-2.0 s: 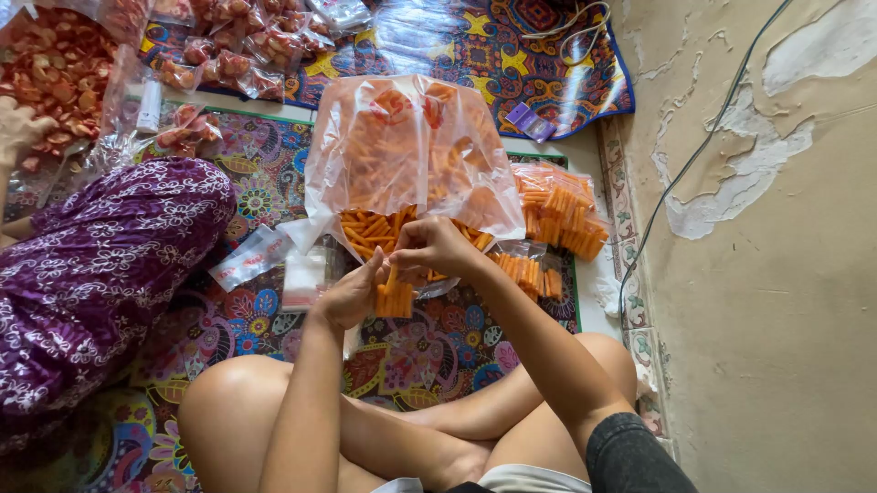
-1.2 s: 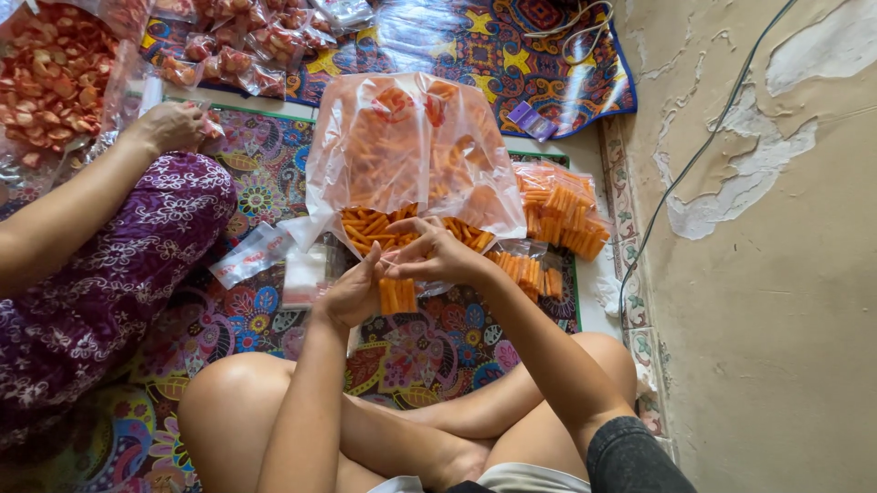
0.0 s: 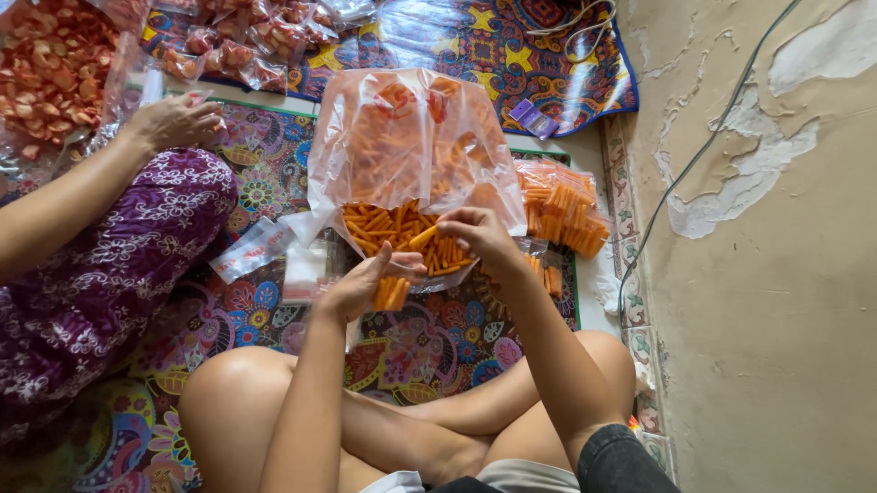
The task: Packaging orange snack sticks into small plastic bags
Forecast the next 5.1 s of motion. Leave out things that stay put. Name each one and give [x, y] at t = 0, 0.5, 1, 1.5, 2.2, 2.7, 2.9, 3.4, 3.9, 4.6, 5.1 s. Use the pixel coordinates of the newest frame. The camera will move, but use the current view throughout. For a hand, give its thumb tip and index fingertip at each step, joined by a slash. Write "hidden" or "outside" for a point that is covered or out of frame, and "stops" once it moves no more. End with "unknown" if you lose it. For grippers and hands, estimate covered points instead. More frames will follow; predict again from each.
small clear plastic bag of orange sticks: [392, 288] [398, 294] [399, 295] [398, 294] [391, 280] [373, 267] [375, 270] [385, 281] [383, 277] [374, 273] [367, 271]
orange snack stick: [422, 238] [401, 272] hidden hidden hidden hidden hidden hidden hidden hidden hidden
left hand: [389, 239]/[418, 258] [392, 244]/[422, 265] [388, 236]/[425, 258] [386, 240]/[421, 253] [366, 227]/[415, 248] [338, 225]/[391, 227] [353, 226]/[401, 232] [381, 233]/[415, 257] [373, 224]/[405, 250] [346, 221]/[398, 235] [338, 224]/[384, 233]
right hand: [440, 227]/[439, 223] [405, 276]/[402, 265] [403, 276]/[400, 266] [407, 291]/[414, 276] [403, 240]/[396, 239] [402, 246]/[408, 238] [413, 228]/[410, 223] [400, 258]/[400, 251] [394, 245]/[399, 258] [409, 235]/[410, 235] [420, 240]/[420, 227]

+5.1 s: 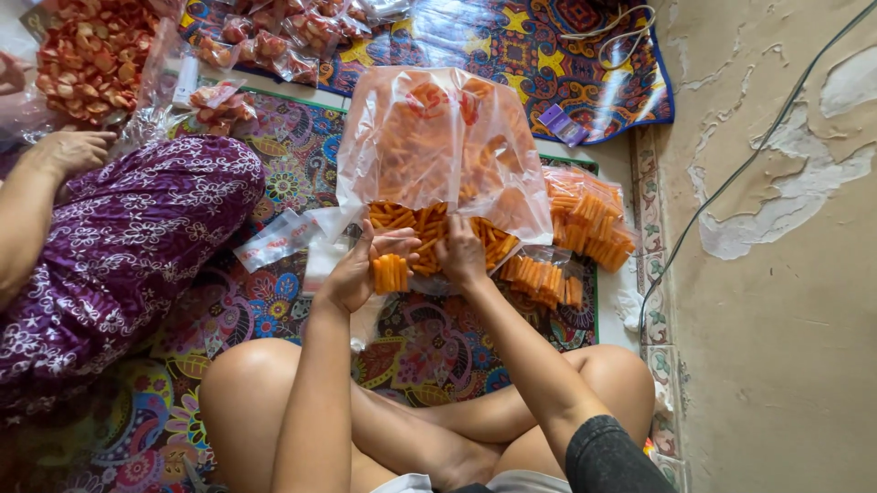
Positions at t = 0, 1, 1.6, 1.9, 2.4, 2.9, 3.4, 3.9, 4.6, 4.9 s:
small clear plastic bag of orange sticks: [389, 268] [406, 288] [410, 288] [410, 287] [434, 257] [430, 260] [427, 270] [446, 275] [452, 292] [499, 292]
orange snack stick: hidden [416, 244] [409, 277] hidden hidden hidden hidden hidden hidden hidden
left hand: [364, 219]/[408, 230] [400, 236]/[438, 260] [412, 249]/[434, 260] [400, 243]/[427, 251] [423, 267]/[431, 254] [427, 260]/[425, 239] [433, 263]/[431, 244] [447, 283]/[450, 261] [459, 271]/[459, 263] [471, 268]/[475, 266]
right hand: [443, 239]/[443, 226] [421, 240]/[419, 231] [415, 266]/[414, 259] [412, 261]/[408, 260] [441, 239]/[435, 221] [442, 236]/[439, 220] [441, 254]/[427, 242] [443, 238]/[440, 236] [447, 277]/[452, 266] [510, 278]/[505, 278]

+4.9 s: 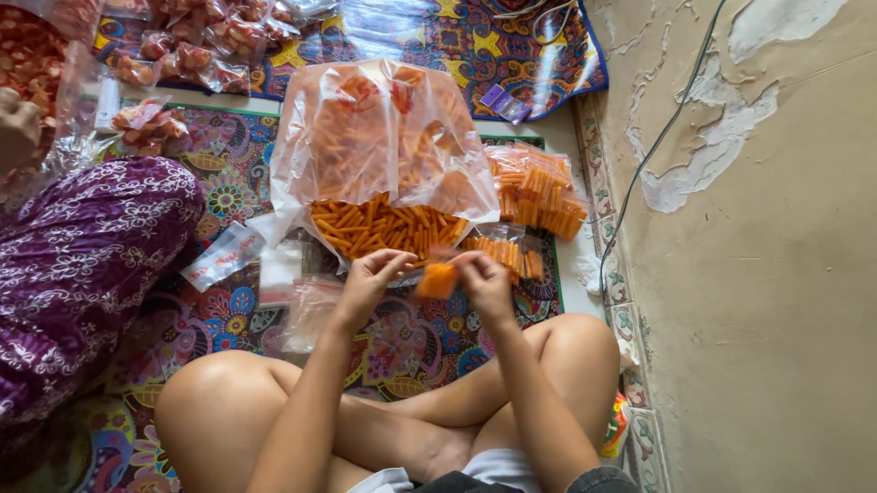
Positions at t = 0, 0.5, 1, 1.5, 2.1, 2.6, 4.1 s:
small clear plastic bag of orange sticks: [437, 275] [535, 261] stops
small clear plastic zip bag: hidden hidden hidden [316, 293] [330, 305] [387, 284] [387, 279]
left hand: [412, 256]/[417, 254] [335, 269]/[332, 262] [306, 294]/[290, 286] [313, 301]/[308, 301] [333, 303]/[334, 298] [381, 275]/[384, 272] [387, 285]/[382, 292]
right hand: [453, 261]/[448, 261] [535, 243]/[545, 239] [528, 256]/[555, 235] [543, 241]/[568, 235] [560, 237]/[579, 225] [396, 286]/[392, 286] [394, 280]/[388, 275]

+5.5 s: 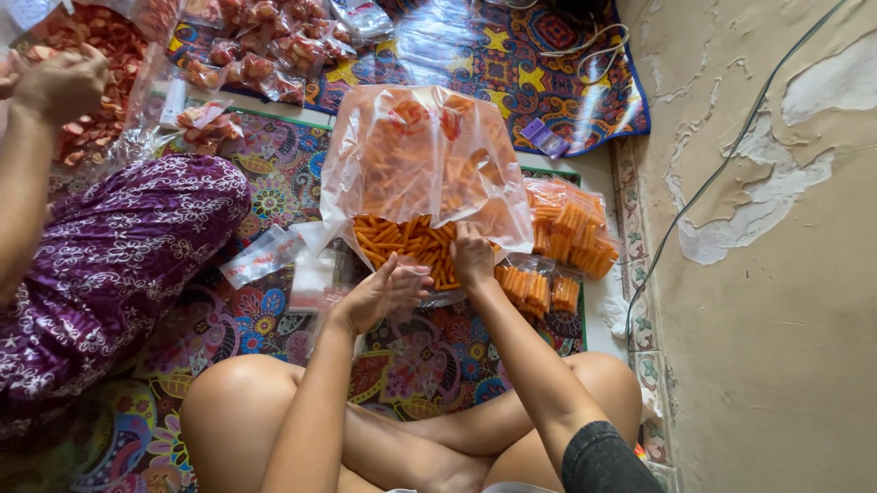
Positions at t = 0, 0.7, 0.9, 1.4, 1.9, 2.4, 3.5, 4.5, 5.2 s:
small clear plastic zip bag: [401, 294] [407, 303] [405, 304] [406, 306] [390, 294] [390, 291] [399, 304] [399, 301] [387, 309]
orange snack stick: hidden [428, 289] [418, 302] [403, 315] [396, 307] [390, 298] [395, 316] hidden hidden
orange snack stick: hidden hidden hidden hidden hidden hidden [419, 277] [397, 291] hidden
left hand: [395, 251]/[428, 272] [415, 269]/[436, 292] [417, 271]/[434, 292] [415, 270]/[416, 306] [404, 271]/[410, 287] [390, 249]/[412, 269] [405, 259]/[427, 293] [396, 257]/[423, 271] [402, 256]/[424, 276]
right hand: [450, 240]/[456, 231] [438, 280]/[434, 277] [428, 296]/[427, 294] [427, 300]/[422, 316] [458, 252]/[456, 250] [443, 246]/[446, 231] [429, 284]/[423, 270] [424, 256]/[417, 269] [404, 291]/[404, 301]

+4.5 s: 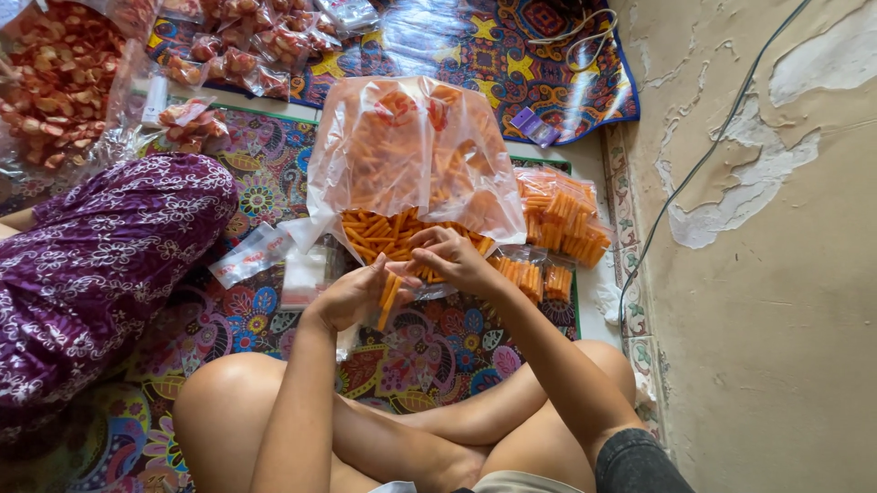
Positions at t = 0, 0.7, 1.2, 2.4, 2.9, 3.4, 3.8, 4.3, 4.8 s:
orange snack stick: hidden hidden hidden hidden [421, 240] [410, 255] [392, 282] hidden hidden
left hand: [388, 255]/[416, 267] [393, 253]/[416, 273] [392, 259]/[416, 267] [355, 239]/[393, 247] [374, 244]/[411, 256] [385, 249]/[416, 266] [381, 241]/[407, 256] [376, 244]/[397, 262] [376, 245]/[413, 247]
right hand: [416, 253]/[409, 266] [397, 289]/[398, 298] [402, 293]/[398, 290] [421, 262]/[434, 242] [432, 225]/[438, 223] [412, 242]/[417, 238] [396, 252]/[397, 258] [389, 276]/[387, 268] [446, 247]/[454, 242]

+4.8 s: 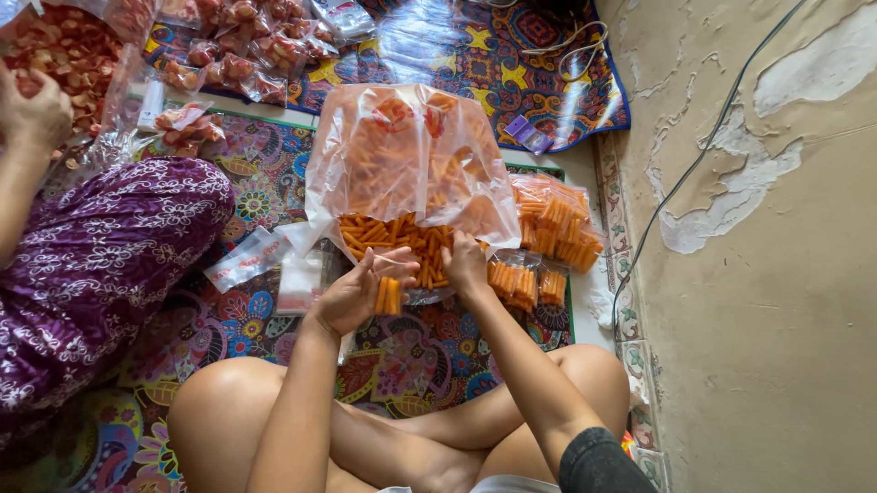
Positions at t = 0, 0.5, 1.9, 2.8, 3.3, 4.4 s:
left hand: [372, 246]/[408, 248] [359, 241]/[404, 243] [374, 250]/[410, 265] [341, 247]/[387, 257] [342, 242]/[385, 253] [362, 244]/[403, 263]
right hand: [440, 249]/[449, 245] [438, 256]/[442, 243] [388, 270]/[385, 274] [421, 287]/[428, 283] [406, 270]/[412, 262] [374, 273]/[375, 268]

